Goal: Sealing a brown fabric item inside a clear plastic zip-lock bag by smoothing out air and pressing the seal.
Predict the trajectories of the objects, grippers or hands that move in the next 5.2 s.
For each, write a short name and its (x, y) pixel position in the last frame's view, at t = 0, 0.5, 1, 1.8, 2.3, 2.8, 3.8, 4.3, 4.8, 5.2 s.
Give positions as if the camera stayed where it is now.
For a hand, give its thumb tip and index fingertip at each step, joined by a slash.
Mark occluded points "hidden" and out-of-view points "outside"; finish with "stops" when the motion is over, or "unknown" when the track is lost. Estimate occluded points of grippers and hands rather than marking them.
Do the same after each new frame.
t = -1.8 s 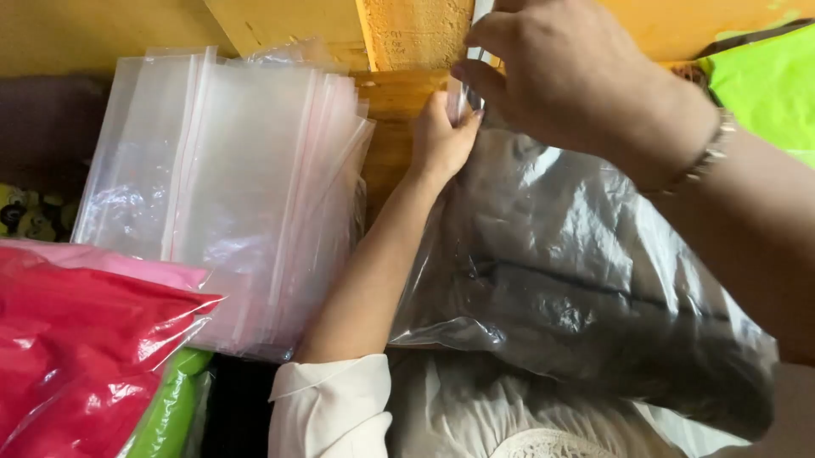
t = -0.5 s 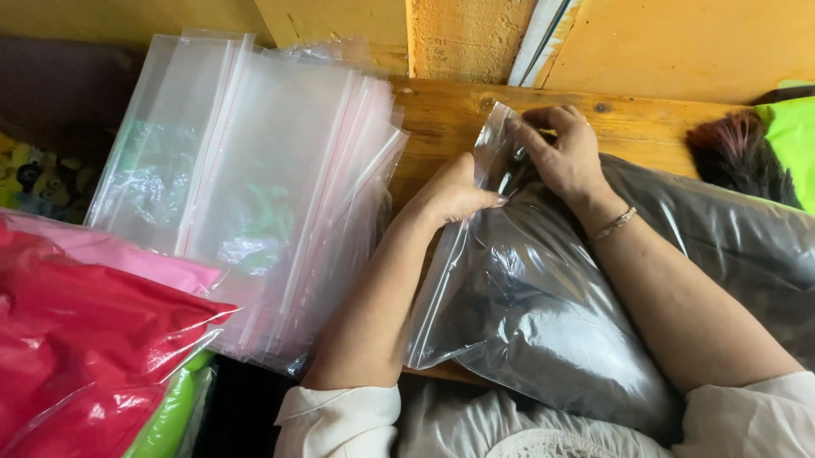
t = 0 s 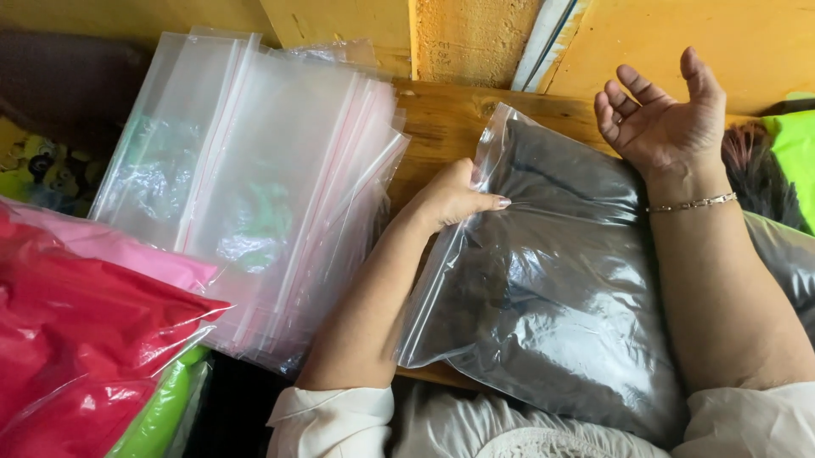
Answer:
clear zip-lock bag with brown fabric: (611, 280) (617, 279) (618, 282) (627, 286) (625, 293) (629, 296) (630, 295) (623, 298) (637, 314) (646, 320)
left hand: (509, 203)/(485, 186) (513, 195)/(490, 185) (513, 191)/(496, 186) (515, 188)/(498, 172) (493, 121)/(488, 119) (519, 136)/(511, 124) (506, 171)/(489, 148) (496, 171)/(496, 163) (502, 164)/(500, 161) (503, 168)/(504, 170)
right hand: (687, 53)/(624, 73) (669, 57)/(642, 71) (771, 37)/(735, 44) (538, 133)/(538, 120) (529, 147)/(523, 131) (531, 141)/(526, 133) (530, 138)/(541, 117) (546, 141)/(567, 114) unknown

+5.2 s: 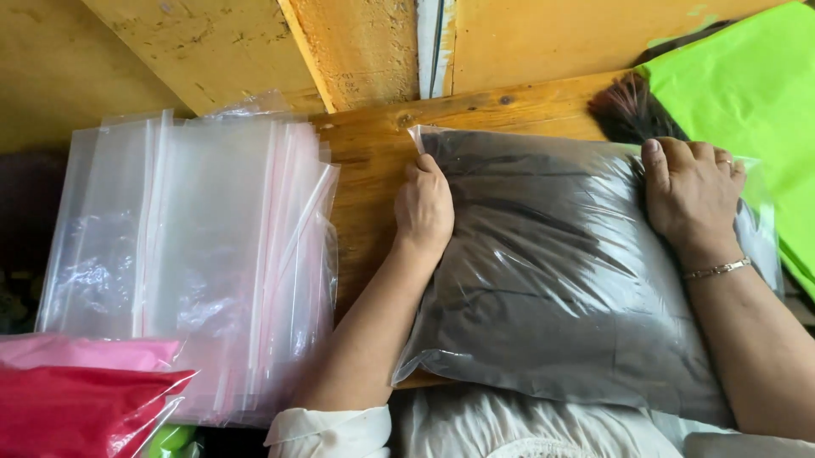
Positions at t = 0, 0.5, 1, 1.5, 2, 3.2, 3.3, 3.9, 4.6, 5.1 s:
left hand: (428, 172)/(429, 173) (410, 181)/(415, 173) (410, 179)/(421, 176) (419, 170)/(419, 169) (413, 167)/(412, 170) (431, 134)/(423, 122) (429, 135)/(422, 120) (437, 139)/(429, 119) (453, 133)/(427, 120) (444, 135)/(444, 136)
right hand: (649, 145)/(650, 144) (621, 157)/(651, 136) (616, 157)/(648, 137) (591, 152)/(624, 73) (434, 138)/(477, 85) (453, 123)/(460, 134) (454, 122)/(461, 135) (442, 142)/(451, 119) (455, 147)/(456, 134) (454, 149)/(458, 125)

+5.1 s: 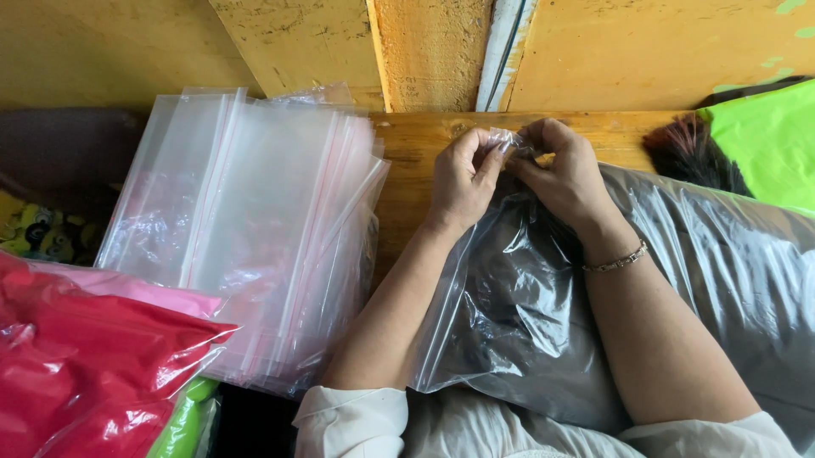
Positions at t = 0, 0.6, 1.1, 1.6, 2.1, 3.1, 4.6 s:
clear zip-lock bag with brown fabric: (637, 295) (614, 296) (615, 304) (610, 280) stops
left hand: (505, 147)/(504, 148) (485, 142)/(484, 147) (475, 152)/(474, 155) (478, 151)/(479, 149) (490, 158)/(481, 162) (482, 155)/(480, 154) (483, 156)/(483, 159)
right hand: (510, 162)/(518, 140) (536, 154)/(546, 121) (484, 101)/(475, 94) (475, 131)/(473, 135) (483, 130)/(485, 133) (483, 127)/(488, 131) (479, 138)/(487, 143)

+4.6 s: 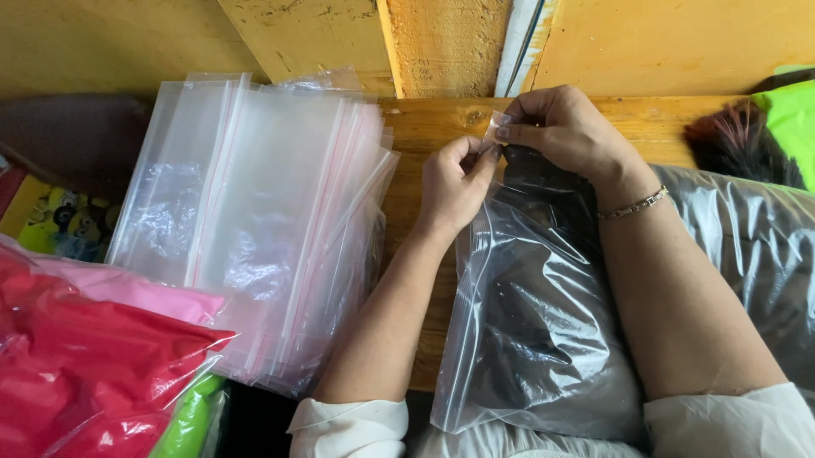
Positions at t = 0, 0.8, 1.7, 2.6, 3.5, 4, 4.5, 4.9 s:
left hand: (498, 153)/(498, 156) (500, 159)/(498, 160) (501, 170)/(495, 187) (512, 168)/(505, 184) (508, 168)/(501, 183) (503, 168)/(499, 183) (503, 170)/(506, 179) (512, 172)/(498, 180)
right hand: (495, 133)/(504, 139) (495, 144)/(493, 141) (506, 143)/(505, 143) (511, 143)/(510, 145) (508, 144)/(507, 147) (503, 149)/(505, 149) (505, 160)/(505, 153) (502, 156)/(505, 150)

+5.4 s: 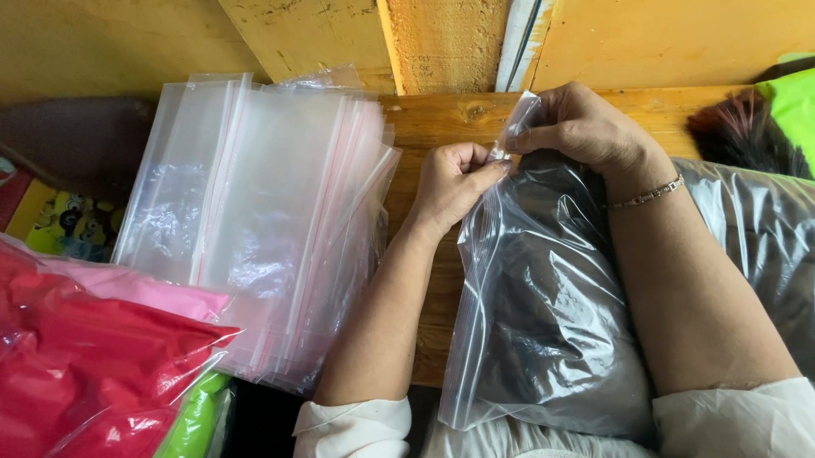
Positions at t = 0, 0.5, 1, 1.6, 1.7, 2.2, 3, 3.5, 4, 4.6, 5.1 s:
left hand: (511, 165)/(499, 178) (504, 166)/(494, 177) (506, 159)/(501, 167) (507, 160)/(501, 169) (509, 159)/(501, 169) (505, 154)/(500, 164) (505, 180)/(473, 195) (505, 186)/(480, 199) (504, 194)/(489, 205) (507, 185)/(485, 198) (501, 195)/(488, 204)
right hand: (504, 148)/(505, 142) (507, 135)/(507, 134) (507, 138)/(505, 137) (513, 145)/(506, 144) (513, 136)/(506, 139) (495, 129)/(506, 136) (507, 109)/(522, 121) (519, 139)/(517, 136) stops

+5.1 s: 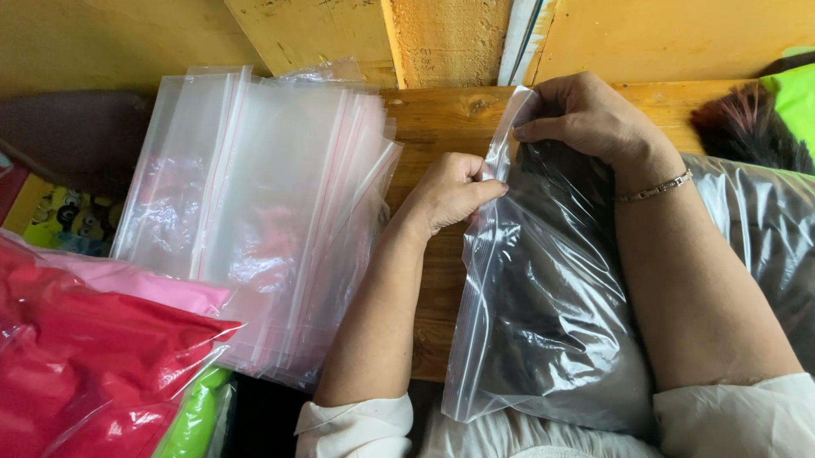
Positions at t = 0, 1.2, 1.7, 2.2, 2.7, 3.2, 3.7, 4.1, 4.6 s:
left hand: (504, 189)/(491, 198) (505, 179)/(488, 197) (506, 180)/(480, 194) (505, 184)/(490, 194) (509, 181)/(491, 200) (508, 183)/(490, 198) (507, 186)/(489, 193) (509, 181)/(490, 189) (519, 181)/(508, 191)
right hand: (518, 133)/(520, 130) (518, 134)/(520, 131) (517, 134)/(521, 133) (506, 144)/(511, 141) (504, 141)/(513, 140) (504, 143)/(514, 142) (506, 143)/(514, 142) (505, 133)/(508, 131) (520, 123)/(521, 114)

